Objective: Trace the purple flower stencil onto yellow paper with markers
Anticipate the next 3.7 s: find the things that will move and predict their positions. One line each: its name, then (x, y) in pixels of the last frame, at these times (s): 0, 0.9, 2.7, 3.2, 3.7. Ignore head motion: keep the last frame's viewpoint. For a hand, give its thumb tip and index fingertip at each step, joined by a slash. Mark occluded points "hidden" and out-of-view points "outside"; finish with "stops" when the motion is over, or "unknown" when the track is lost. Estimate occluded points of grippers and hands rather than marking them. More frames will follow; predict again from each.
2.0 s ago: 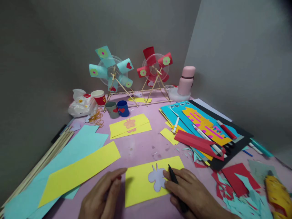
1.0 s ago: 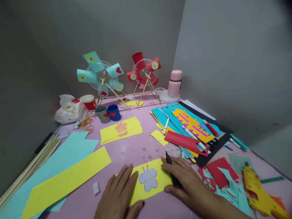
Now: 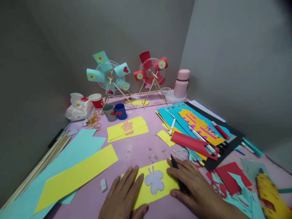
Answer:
black marker: (178, 174) (179, 176) (165, 186) (165, 186) (174, 185)
left hand: (143, 203)/(144, 177) (142, 215)/(143, 183) unknown
right hand: (173, 191)/(167, 172) (175, 191)/(168, 176) (162, 206)/(156, 194) (162, 210)/(158, 193) (179, 189)/(162, 182)

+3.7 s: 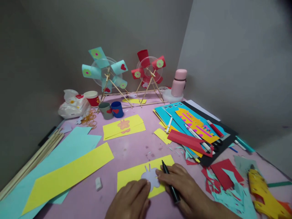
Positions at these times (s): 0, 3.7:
black marker: (170, 182) (167, 189)
left hand: (147, 198)/(151, 187) (148, 207)/(151, 185)
right hand: (175, 186)/(158, 179) (166, 195)/(154, 189)

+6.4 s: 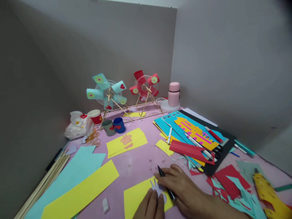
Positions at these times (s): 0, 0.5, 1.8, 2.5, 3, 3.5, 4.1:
yellow rectangular paper card: (150, 194) (150, 194) (156, 194) (156, 192) (157, 195) (158, 200) (155, 197)
black marker: (167, 183) (166, 186) (177, 191) (191, 190) (175, 207) (176, 210) (189, 200)
right hand: (174, 198)/(155, 186) (174, 199)/(152, 184) (191, 208)/(163, 191) (190, 201)/(176, 189) outside/(165, 214) outside/(166, 217) (194, 212)/(179, 208)

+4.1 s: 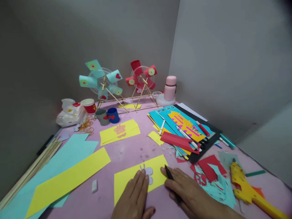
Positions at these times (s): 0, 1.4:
black marker: (172, 183) (182, 175)
right hand: (175, 192)/(163, 189) (172, 174)/(171, 174)

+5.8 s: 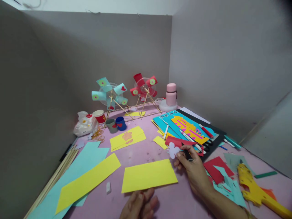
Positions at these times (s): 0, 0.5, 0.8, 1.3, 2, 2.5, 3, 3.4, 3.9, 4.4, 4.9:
yellow rectangular paper card: hidden (151, 176) (151, 178) (152, 177) hidden hidden hidden (149, 174) (148, 173) (144, 157) (139, 169)
purple flower-shaped paper stencil: (173, 150) (172, 151) (172, 152) (171, 153) (179, 145) (177, 147) (178, 146) (175, 149) (167, 157) (172, 151) (174, 151)
black marker: (187, 154) (186, 154) (185, 154) (185, 154) (193, 150) (191, 152) (192, 151) (189, 152) (180, 158) (187, 154) (188, 155)
right hand: (176, 150)/(181, 149) (175, 151)/(180, 151) (174, 152)/(179, 151) (174, 151)/(178, 152) (183, 146)/(186, 146) (179, 148)/(183, 148) (181, 147)/(185, 147) (178, 150)/(183, 149) (170, 157)/(174, 157) (176, 152)/(179, 152) (178, 152)/(181, 151)

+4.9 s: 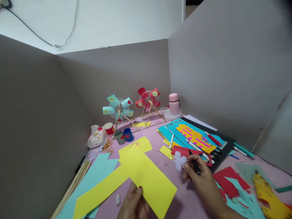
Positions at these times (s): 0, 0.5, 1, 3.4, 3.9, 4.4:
yellow rectangular paper card: (147, 179) (151, 181) (155, 185) hidden hidden (151, 185)
purple flower-shaped paper stencil: (180, 161) (180, 161) (180, 161) (172, 172) (179, 160) (177, 163)
black marker: (194, 164) (194, 165) (194, 163) (186, 170) (194, 163) (191, 164)
left hand: (144, 186)/(140, 171) (154, 196)/(145, 172) (157, 190)/(151, 181) unknown
right hand: (184, 161)/(187, 161) (183, 162)/(188, 162) (183, 162)/(188, 162) (176, 172)/(176, 169) (183, 162)/(186, 163) (181, 165)/(183, 164)

